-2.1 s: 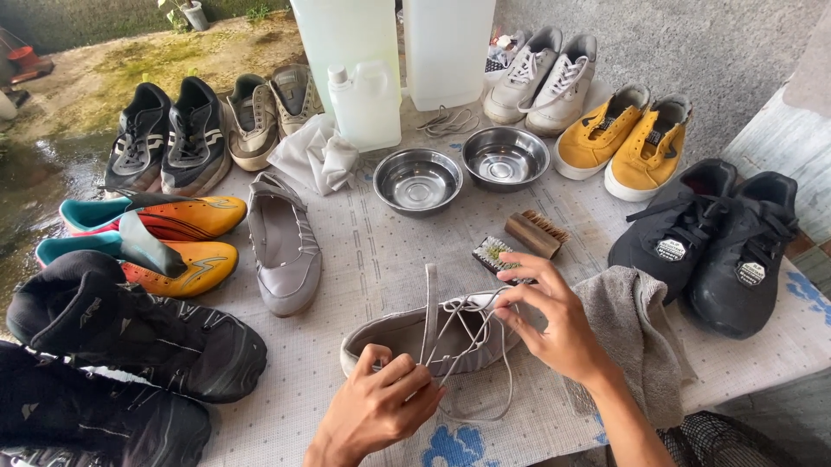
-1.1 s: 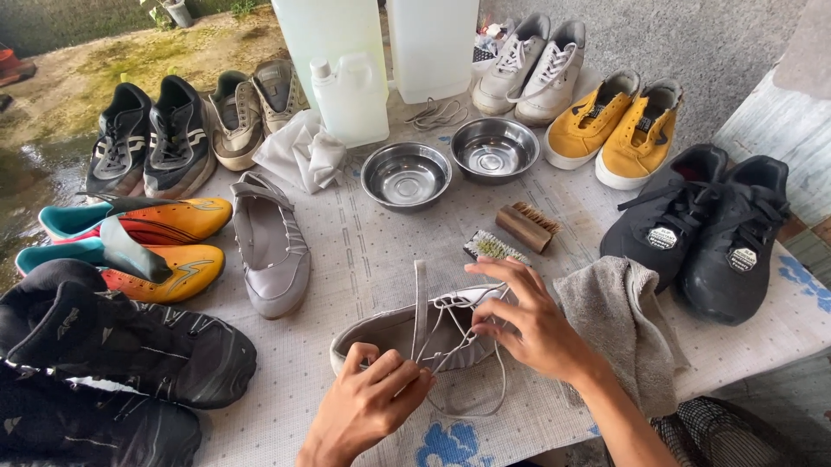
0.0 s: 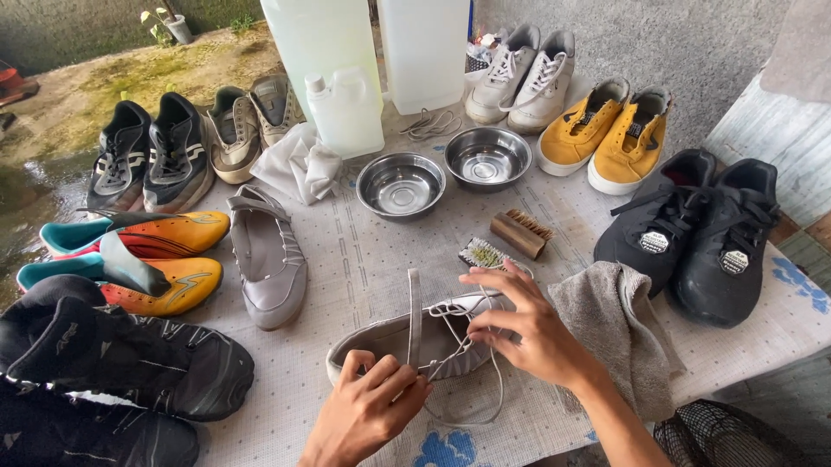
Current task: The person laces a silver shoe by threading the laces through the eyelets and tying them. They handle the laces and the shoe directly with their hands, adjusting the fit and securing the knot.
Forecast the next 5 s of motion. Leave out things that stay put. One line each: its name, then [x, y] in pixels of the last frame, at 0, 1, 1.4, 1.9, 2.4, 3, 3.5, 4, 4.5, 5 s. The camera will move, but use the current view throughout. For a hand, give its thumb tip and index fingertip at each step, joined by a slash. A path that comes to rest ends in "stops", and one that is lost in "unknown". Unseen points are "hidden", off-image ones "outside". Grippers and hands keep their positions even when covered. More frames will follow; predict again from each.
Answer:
light gray shoelace: [458, 335] [472, 333] [468, 335] [465, 333] [469, 331] [459, 325] [455, 332] [469, 324] [462, 335] [479, 312]
left hand: [421, 376]/[420, 384] [434, 338]/[437, 309] [434, 317]/[432, 314] [425, 358]/[414, 338] [422, 329]/[418, 322] [439, 361]/[418, 350] [397, 327]/[401, 330] [420, 350]/[419, 346] [420, 353]/[427, 346] [417, 354]/[426, 343]
right hand: [469, 339]/[471, 332] [462, 296]/[455, 287] [439, 291]/[438, 287] [437, 322]/[442, 311] [474, 306]/[474, 304] [457, 297]/[459, 289] [437, 322]/[427, 306] [479, 277]/[478, 270] [443, 314]/[431, 303] [487, 262]/[489, 256]

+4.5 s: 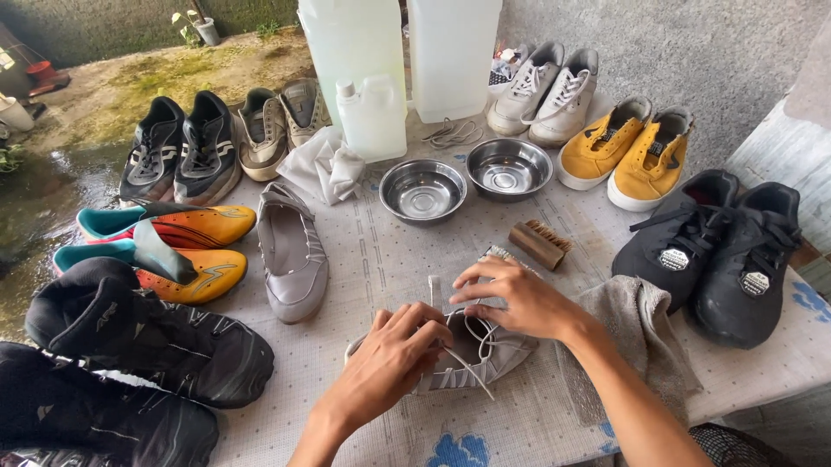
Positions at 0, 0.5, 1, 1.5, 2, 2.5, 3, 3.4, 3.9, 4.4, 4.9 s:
light gray shoelace: [480, 337] [497, 317] [522, 304] [509, 320] [475, 308] [476, 314] [475, 310] [480, 320] [481, 324] [478, 327] [493, 333]
left hand: [440, 352]/[447, 346] [437, 353]/[447, 342] [449, 349]/[448, 335] [465, 371]/[458, 357] [456, 363]/[435, 364] [455, 368]/[437, 367] [468, 363]/[495, 346] [483, 365]/[471, 361] [484, 383]/[462, 365] [478, 376]/[450, 384] [477, 374]/[445, 377]
right hand: [464, 316]/[451, 304] [508, 268]/[509, 263] [546, 227]/[559, 244] [510, 269]/[510, 268] [488, 353]/[477, 344] [489, 364]/[492, 356] [498, 369]/[495, 361] [509, 376]/[515, 357] [508, 368]/[514, 358] [493, 377]/[499, 353] [523, 337]/[521, 331]

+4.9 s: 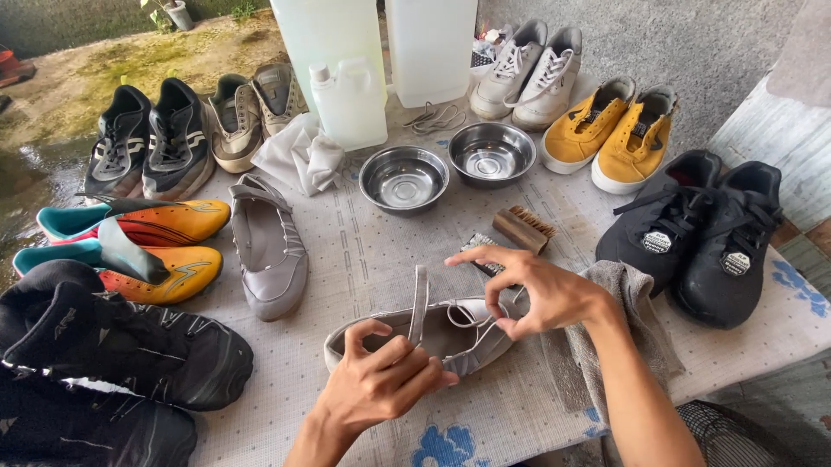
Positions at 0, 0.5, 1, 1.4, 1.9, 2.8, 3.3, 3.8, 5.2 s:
light gray shoelace: [475, 324] [464, 323] [476, 320] [495, 313] [506, 303] [473, 318] [507, 301] [470, 321] [481, 312]
left hand: [458, 368]/[425, 372] [429, 344]/[432, 358] [437, 347]/[438, 358] [429, 344]/[434, 358] [419, 342]/[436, 350] [457, 362]/[453, 357] [439, 351]/[435, 359] [434, 346]/[438, 355] [454, 322]/[456, 307]
right hand: [506, 327]/[503, 321] [489, 373]/[472, 343] [496, 334]/[494, 331] [522, 307]/[520, 305] [536, 272]/[545, 274] [488, 335]/[494, 330] [537, 246]/[539, 247] [477, 348]/[484, 342] [460, 314]/[460, 296]

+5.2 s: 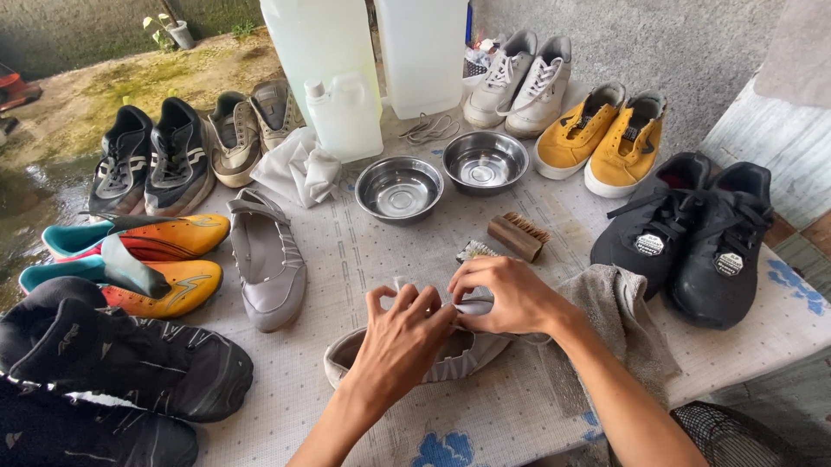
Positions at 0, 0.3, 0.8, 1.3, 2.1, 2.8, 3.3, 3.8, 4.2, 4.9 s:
light gray shoelace: [475, 318] [467, 328] [456, 329] [444, 305] [454, 319] [456, 324] [481, 314] [461, 335] [460, 334] [492, 313]
left hand: [449, 328]/[450, 313] [439, 324]/[433, 333] [394, 304]/[409, 277] [409, 294]/[403, 268] [420, 302]/[423, 294] [427, 307]/[431, 299] [435, 319]/[439, 311] [428, 305]/[436, 300] [427, 311]/[431, 296] [425, 312]/[428, 307]
right hand: [454, 320]/[454, 302] [450, 319]/[452, 306] [455, 311]/[457, 311] [463, 304]/[467, 308] [468, 292]/[469, 297] [460, 304]/[460, 298] [489, 268]/[495, 277] [452, 301]/[453, 294] [461, 294]/[468, 296] [498, 256]/[499, 259]

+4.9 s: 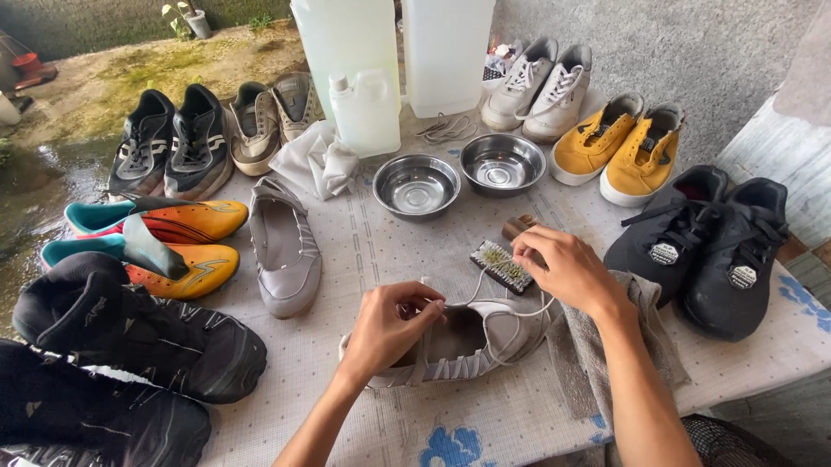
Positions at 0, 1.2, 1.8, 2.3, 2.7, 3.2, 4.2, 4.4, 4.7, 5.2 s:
silver strap shoe: [438, 344] [436, 344] [436, 345] [437, 345] [434, 345] [411, 336] [414, 347] stops
light gray shoelace: [506, 313] [518, 306] [501, 310] [496, 307] [495, 287] [497, 262] [508, 266] [486, 279] [515, 271] [489, 271]
left hand: [444, 306]/[446, 302] [446, 312]/[444, 300] [447, 312]/[442, 298] [500, 350]/[475, 352] [506, 373]/[504, 327] [470, 353]/[481, 313] [497, 379]/[468, 299] [498, 377]/[465, 292] [507, 370]/[467, 295] [488, 346]/[470, 333]
right hand: [515, 257]/[516, 259] [543, 231]/[543, 230] [495, 328]/[491, 312] [489, 299]/[490, 293] [507, 250]/[500, 232] [528, 222]/[527, 220] [557, 216]/[566, 187] [489, 284]/[481, 271] [479, 323]/[473, 313] [499, 250]/[497, 250]

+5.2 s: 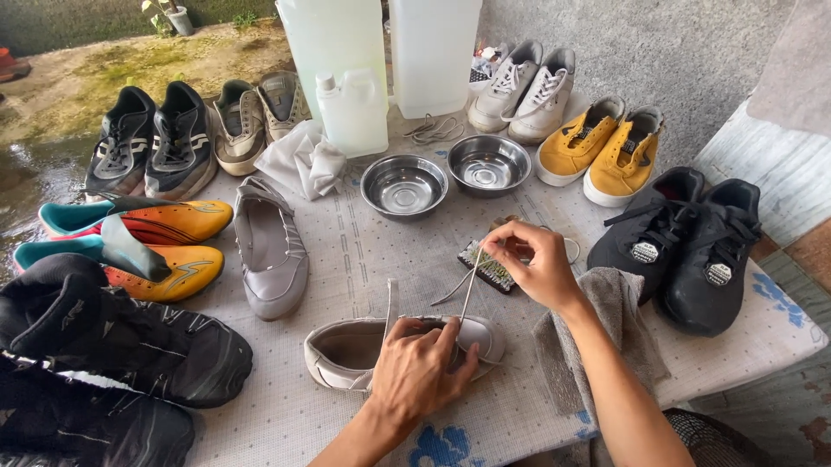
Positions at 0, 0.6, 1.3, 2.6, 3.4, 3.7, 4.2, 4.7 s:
light gray shoelace: [475, 270] [464, 276] [473, 235] [384, 242] [381, 251] [385, 254] [387, 251] [402, 255]
left hand: [475, 345]/[457, 332] [462, 327]/[453, 330] [425, 178]/[418, 178] [369, 228]/[343, 104] [341, 159]/[340, 131] [361, 175]/[304, 104] [382, 181]/[368, 159] [376, 186]/[386, 168]
right hand: [485, 250]/[483, 249] [471, 268]/[472, 266] [478, 250]/[471, 250] [366, 162]/[367, 148] [364, 222]/[356, 213] [379, 189]/[379, 180] [375, 180]/[384, 160] [386, 188]/[400, 150]

